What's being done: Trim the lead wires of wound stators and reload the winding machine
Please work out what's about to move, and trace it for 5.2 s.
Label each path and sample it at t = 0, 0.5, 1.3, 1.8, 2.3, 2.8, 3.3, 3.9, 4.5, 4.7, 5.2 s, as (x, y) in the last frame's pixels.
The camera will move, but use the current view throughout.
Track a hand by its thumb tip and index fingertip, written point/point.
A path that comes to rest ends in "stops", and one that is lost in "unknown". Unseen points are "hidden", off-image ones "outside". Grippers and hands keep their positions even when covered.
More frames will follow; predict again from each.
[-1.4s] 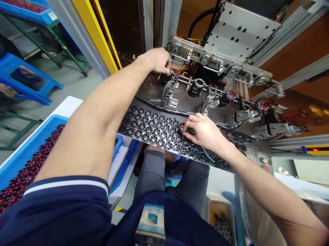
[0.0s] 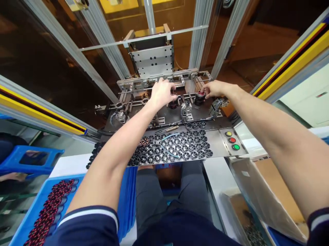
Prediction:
red-wound stator: (174, 96) (173, 98) (174, 97) (161, 100) (129, 154) (125, 145) stops
red-wound stator: (202, 93) (201, 92) (207, 79) (194, 155) (142, 154) (132, 144) stops
unwound silver stator with black ends: hidden hidden hidden hidden hidden hidden hidden (207, 158) (218, 188) (198, 180) (177, 137)
unwound silver stator with black ends: hidden hidden hidden hidden hidden hidden hidden (223, 158) (233, 180) (217, 174) (198, 133)
left hand: (175, 97)/(174, 91) (174, 101)/(171, 97) (174, 101)/(171, 98) (159, 104)/(158, 105) (127, 153)/(127, 153) (125, 147)/(125, 146) (142, 156)/(140, 149) (210, 160)/(206, 160) (221, 204)/(216, 178) (202, 197)/(200, 167) (182, 145)/(181, 129)
right hand: (200, 97)/(203, 94) (198, 96)/(201, 94) (199, 82)/(208, 84) (197, 160)/(200, 159) (141, 155)/(144, 155) (131, 147)/(132, 146) (195, 142)/(199, 139) (217, 159)/(221, 149) (230, 196)/(241, 173) (214, 190)/(218, 164) (194, 137)/(197, 122)

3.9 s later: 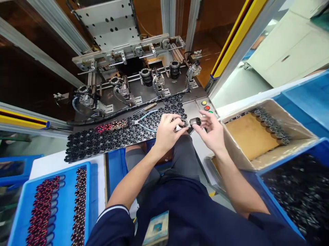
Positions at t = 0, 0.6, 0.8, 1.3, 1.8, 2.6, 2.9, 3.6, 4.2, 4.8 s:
unwound silver stator with black ends: (182, 125) (171, 134) (159, 135) (140, 103) (141, 64) (148, 74) (144, 73) stops
unwound silver stator with black ends: (195, 122) (191, 129) (179, 128) (161, 96) (174, 59) (173, 61) (172, 65) stops
unwound silver stator with black ends: hidden hidden hidden hidden hidden hidden hidden (183, 120) (126, 138) (60, 79)
unwound silver stator with black ends: hidden hidden hidden hidden hidden hidden hidden (195, 116) (102, 141) (99, 75)
left hand: (185, 126)/(181, 127) (178, 149)/(170, 127) (167, 150)/(159, 124) (146, 111)/(141, 94) (146, 69)/(140, 62) (146, 80)/(146, 70) (148, 77)/(144, 66) (186, 126)/(180, 117) (125, 153)/(117, 131) (75, 85)/(62, 75)
right hand: (190, 124)/(195, 114) (188, 143)/(194, 121) (176, 142)/(177, 118) (156, 101)/(157, 84) (173, 64)/(173, 57) (168, 64)/(171, 61) (175, 74)/(172, 69) (190, 123)/(198, 113) (137, 145)/(131, 123) (108, 79)/(105, 74)

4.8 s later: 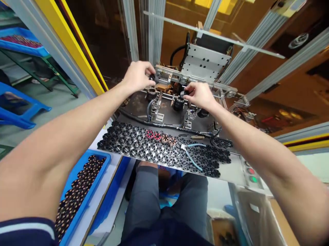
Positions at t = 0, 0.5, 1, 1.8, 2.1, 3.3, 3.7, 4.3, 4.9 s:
unwound silver stator with black ends: (152, 77) (152, 89) (155, 92) (152, 97) (152, 96) (150, 92) stops
unwound silver stator with black ends: (184, 93) (182, 97) (178, 102) (177, 102) (177, 102) (178, 99) stops
left hand: (158, 87)/(154, 75) (151, 92)/(154, 87) (155, 95)/(154, 90) (153, 103)/(154, 93) (152, 102)/(153, 93) unknown
right hand: (184, 98)/(184, 93) (178, 99)/(180, 95) (178, 109)/(179, 104) unknown

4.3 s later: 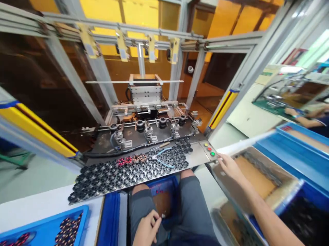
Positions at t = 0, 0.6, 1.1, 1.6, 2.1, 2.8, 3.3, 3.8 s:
bunch of bare metal stator cores: hidden (248, 154) (248, 154) (248, 154) (247, 152) (254, 174) (235, 210) (229, 207)
handful of black plastic end caps: hidden hidden hidden hidden (272, 204) (308, 201) (253, 217) (240, 212)
right hand: (212, 157)/(214, 152) (209, 158)/(211, 152) (285, 188)/(288, 183) unknown

